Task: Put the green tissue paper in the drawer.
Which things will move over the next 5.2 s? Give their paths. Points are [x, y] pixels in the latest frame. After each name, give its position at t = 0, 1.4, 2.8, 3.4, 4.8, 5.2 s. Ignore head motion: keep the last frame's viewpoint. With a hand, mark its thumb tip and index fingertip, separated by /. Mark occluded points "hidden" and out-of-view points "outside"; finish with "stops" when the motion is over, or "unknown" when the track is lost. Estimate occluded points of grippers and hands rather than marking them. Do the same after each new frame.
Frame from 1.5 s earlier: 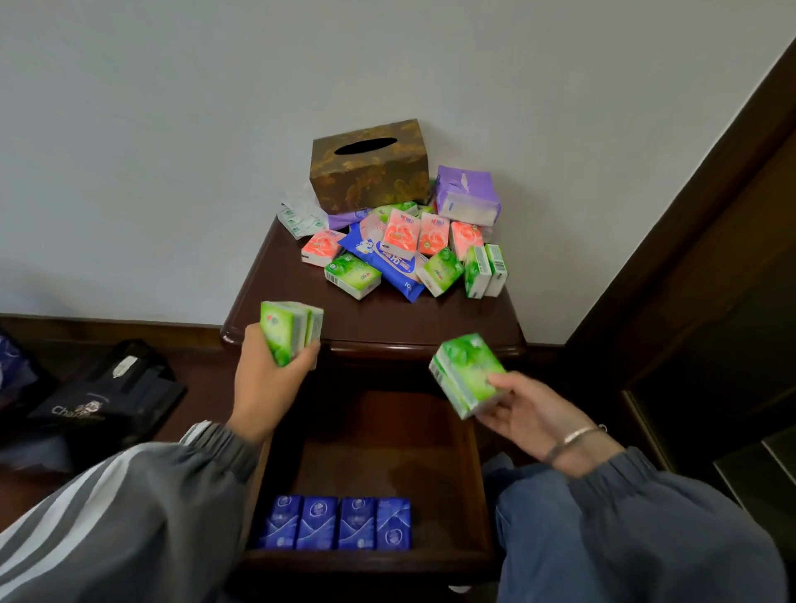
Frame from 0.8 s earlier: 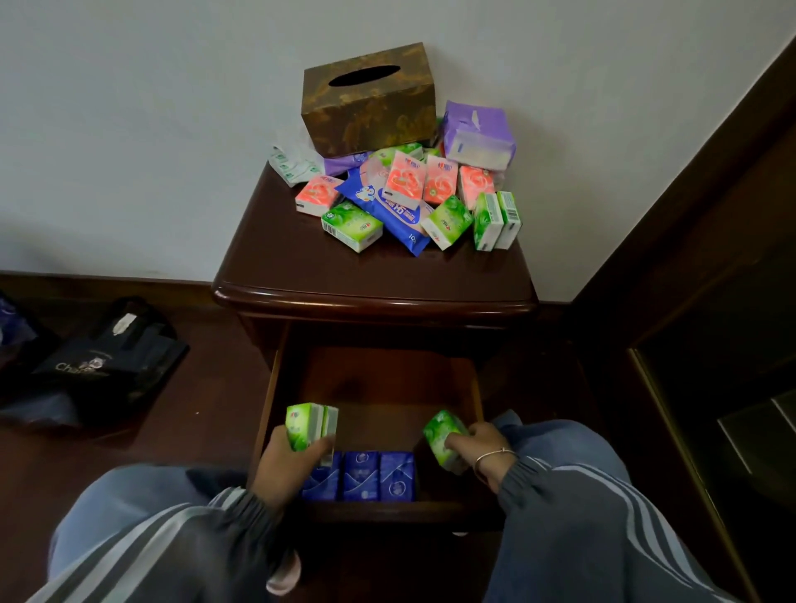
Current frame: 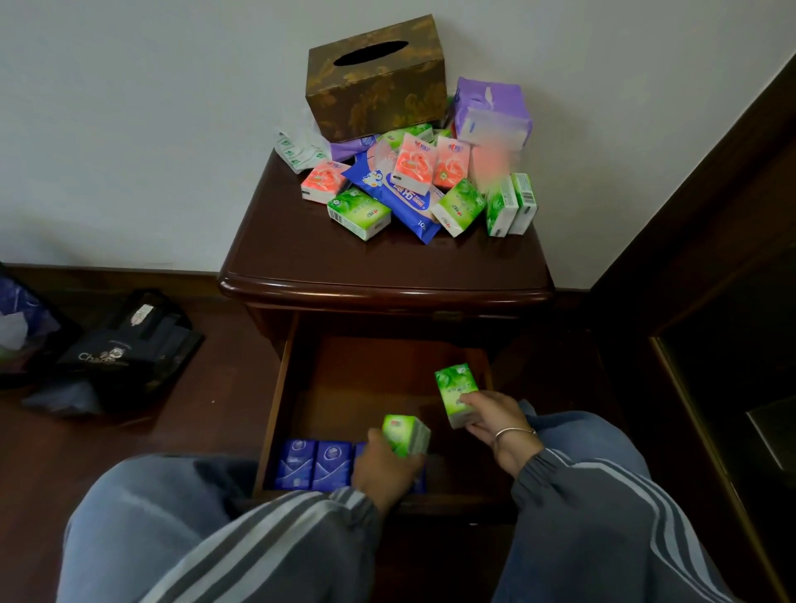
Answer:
pair of green tissue packs: [405, 436] [443, 465] [446, 458] stops
pair of green tissue packs: [458, 393] [500, 388] [470, 403] [470, 397] [477, 462] [474, 455]
left hand: [424, 455]/[391, 444] [443, 467]/[428, 439] [462, 395]/[453, 389] [459, 388]/[457, 392] [450, 450]/[451, 428] [453, 455]/[451, 436]
right hand: [461, 398]/[466, 395] [494, 392]/[501, 388] [493, 445]/[492, 456] [493, 439]/[492, 449] [506, 425]/[506, 426] [494, 424]/[495, 443]

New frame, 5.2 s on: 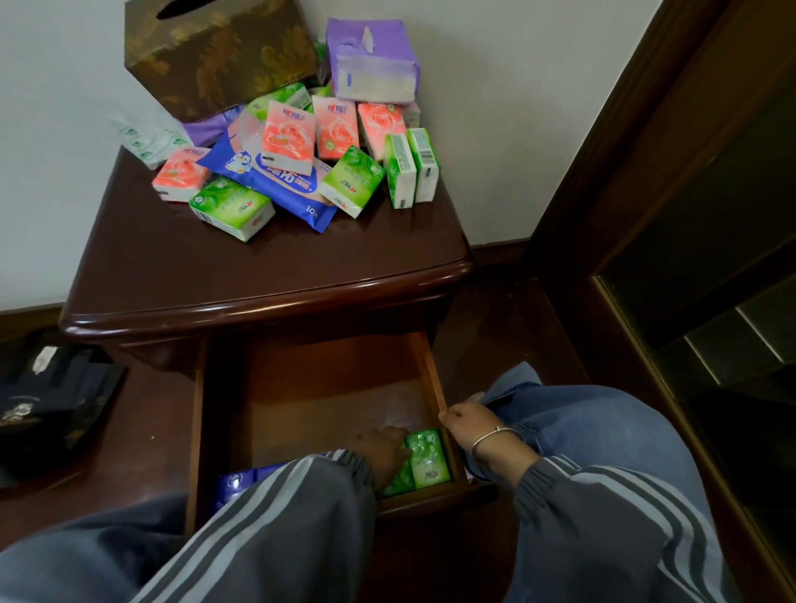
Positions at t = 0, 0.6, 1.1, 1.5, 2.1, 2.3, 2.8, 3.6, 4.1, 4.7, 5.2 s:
pink tissue pack: [289, 137] [289, 137] [289, 137] [293, 131] [116, 141] [136, 146] [161, 225] [154, 221] stops
green tissue pack: [231, 208] [231, 208] [231, 208] [231, 208] [231, 208] [231, 208] [231, 208] [240, 222] hidden hidden [145, 289]
green tissue pack: [352, 182] [352, 182] [352, 182] [352, 182] [352, 182] [352, 182] [352, 182] [352, 182] [352, 182] [368, 193] [184, 257]
pair of green tissue packs: [412, 167] [412, 167] [412, 167] [410, 162] [414, 163] [411, 165] [412, 166] [409, 166] [414, 167] [421, 165] [443, 166]
left hand: [407, 445]/[404, 424] [120, 232]/[122, 196] [297, 142]/[256, 98] [311, 137]/[264, 129] [127, 145]/[139, 144] [142, 151]/[152, 158] [164, 229]/[166, 220] [263, 230]/[208, 169] [342, 205]/[364, 111] [356, 217]/[372, 147] [225, 306]/[173, 201]
right hand: [440, 409]/[445, 426] [453, 183]/[482, 149] [377, 182]/[418, 143] [390, 183]/[415, 147] [392, 186]/[418, 148] [391, 189]/[416, 152] [393, 188]/[418, 153] [392, 188]/[417, 154] [402, 183]/[426, 151] [412, 179]/[437, 149] [448, 179]/[468, 150]

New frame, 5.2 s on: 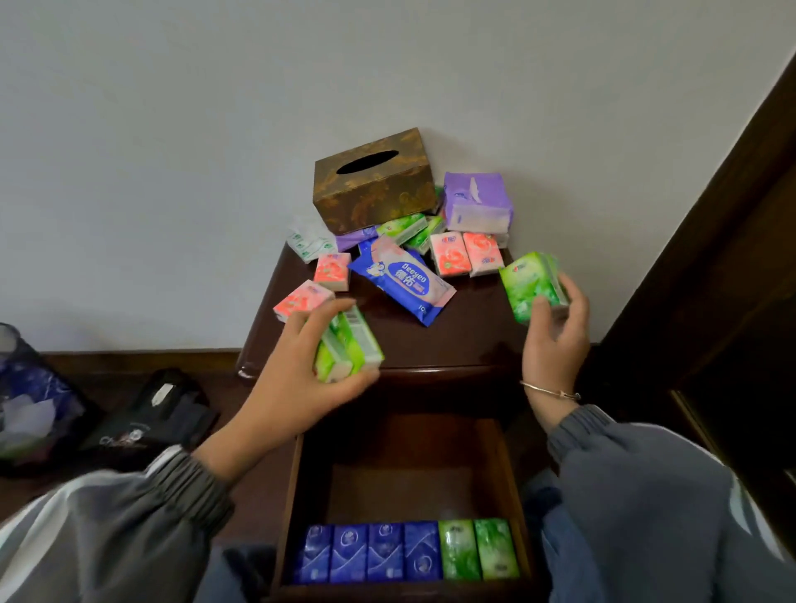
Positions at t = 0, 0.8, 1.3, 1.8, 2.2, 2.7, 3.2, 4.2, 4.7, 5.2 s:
green tissue pack: [333, 357] [317, 506] [330, 499] [328, 495] [330, 495] [331, 496] [331, 498] [445, 490] [451, 489] [457, 488]
green tissue pack: [358, 338] [335, 486] [346, 480] [343, 479] [344, 478] [345, 481] [343, 482] [452, 474] [487, 476] [485, 484]
pair of green tissue packs: [532, 286] [451, 478] [449, 491] [440, 488] [446, 491] [448, 494] [455, 496] [473, 494] hidden hidden
left hand: [379, 375]/[358, 301] [353, 504]/[330, 460] [363, 500]/[341, 458] [360, 497]/[336, 456] [361, 497]/[338, 456] [360, 500]/[338, 457] [360, 501]/[338, 459] [466, 505]/[444, 445] [499, 495]/[473, 440] [465, 521]/[471, 446]
right hand: [539, 299]/[555, 278] [460, 476]/[463, 493] [459, 477]/[474, 460] [432, 480]/[445, 473] [443, 483]/[455, 465] [454, 507]/[453, 464] [457, 497]/[437, 474] [502, 474]/[498, 473] [503, 458]/[499, 479] [504, 460]/[505, 479]

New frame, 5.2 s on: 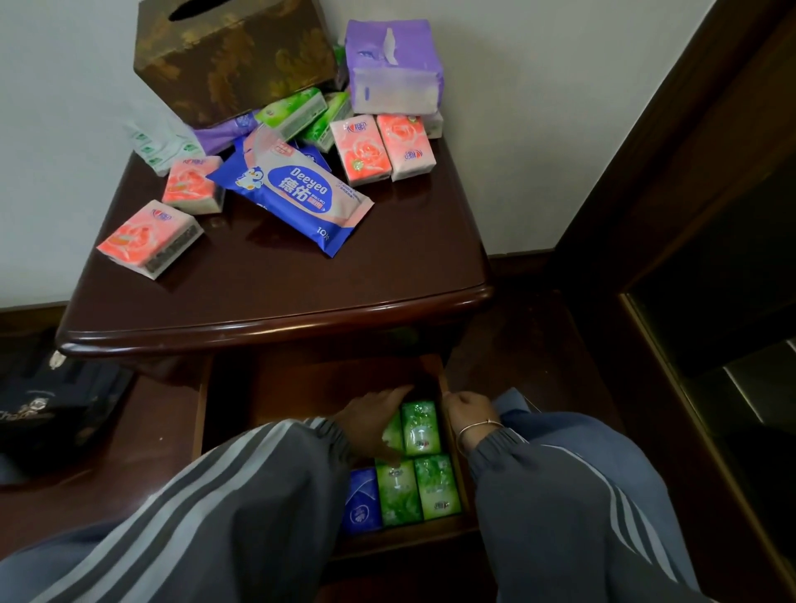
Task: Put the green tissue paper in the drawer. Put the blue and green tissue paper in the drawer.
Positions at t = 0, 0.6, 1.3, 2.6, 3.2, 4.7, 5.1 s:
green tissue pack: [291, 111] [291, 111] [291, 111] [147, 199] [103, 201] [181, 126] [316, 101]
green tissue pack: [325, 122] [325, 122] [325, 122] [310, 100] [300, 107] stops
pair of blue tissue packs: hidden hidden hidden [268, 143] [270, 163] [386, 41] [583, 110]
blue and pink wet wipes pack: [292, 190] [292, 190] [292, 190] [306, 209] [305, 238] stops
left hand: [403, 461]/[410, 380] [380, 438]/[375, 439] [156, 128]/[140, 76] [182, 216]/[125, 203] [132, 208]/[91, 206] [206, 156]/[161, 114] [324, 117]/[321, 127]
right hand: [445, 393]/[445, 413] [447, 391]/[448, 417] [404, 154]/[430, 88] [282, 149]/[306, 128] [298, 197]/[264, 138] [340, 85]/[370, 35] [526, 146]/[555, 108]

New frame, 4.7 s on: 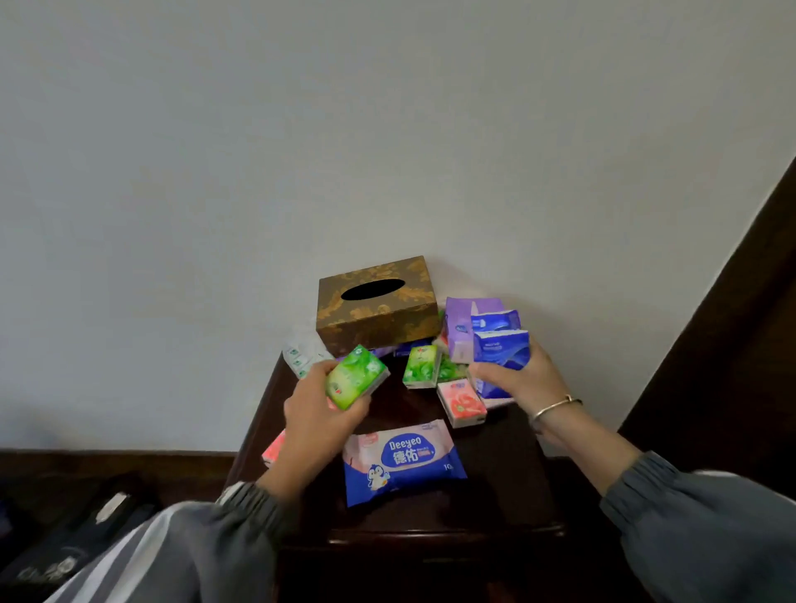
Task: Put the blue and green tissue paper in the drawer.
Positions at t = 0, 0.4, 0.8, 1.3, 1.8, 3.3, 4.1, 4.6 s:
green tissue pack: [356, 375] [437, 354] [436, 359] [425, 360] [334, 466] outside outside outside
green tissue pack: [422, 367] [422, 367] [424, 378] [426, 391] [340, 516] outside outside outside
pair of blue tissue packs: [500, 348] [642, 415] [635, 431] [622, 440] [538, 546] outside outside outside
left hand: [368, 398]/[345, 366] [438, 366]/[433, 371] [449, 383]/[419, 364] [440, 380]/[405, 360] [356, 498]/[342, 443] outside outside outside
right hand: [467, 368]/[487, 339] [601, 430]/[617, 404] [598, 442]/[610, 418] [588, 444]/[590, 424] [548, 511]/[499, 546] outside outside outside

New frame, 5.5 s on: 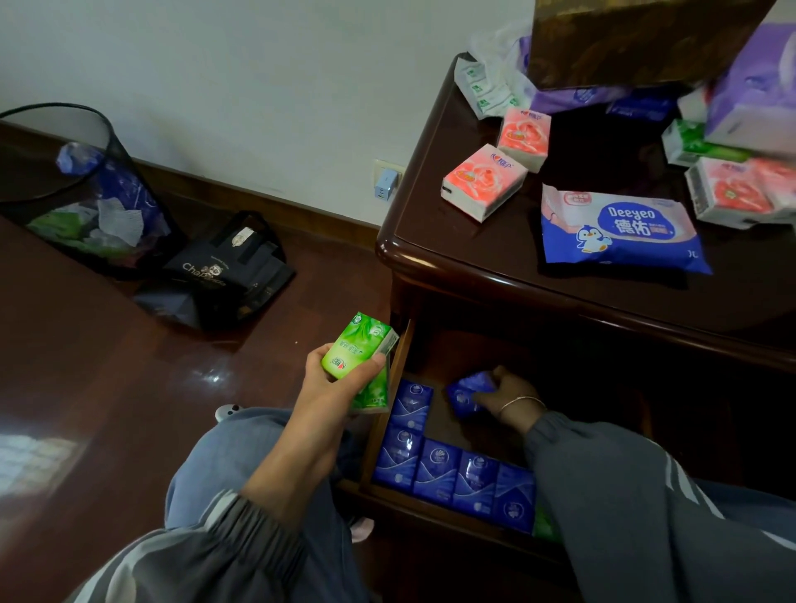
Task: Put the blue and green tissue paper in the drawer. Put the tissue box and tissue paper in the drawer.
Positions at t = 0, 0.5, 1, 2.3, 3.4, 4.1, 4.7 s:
green tissue pack: [358, 347] [366, 349] [420, 371] [581, 432] [517, 441] [608, 521] hidden
green tissue pack: [371, 390] [376, 394] [428, 417] [507, 434] [483, 428] [550, 495] hidden
pair of blue tissue packs: [445, 399] [433, 410] hidden [422, 408] [422, 408] [422, 408] hidden
left hand: [384, 361]/[350, 338] [390, 363]/[358, 341] [437, 389]/[412, 361] [487, 432]/[507, 404] [469, 431]/[483, 393] [507, 312]/[535, 293] [639, 37]/outside
right hand: [471, 395]/[490, 378] [450, 412]/[460, 392] [450, 397]/[443, 387] [566, 437]/[584, 394] [507, 439]/[504, 404] [777, 426]/[769, 382] [779, 139]/outside

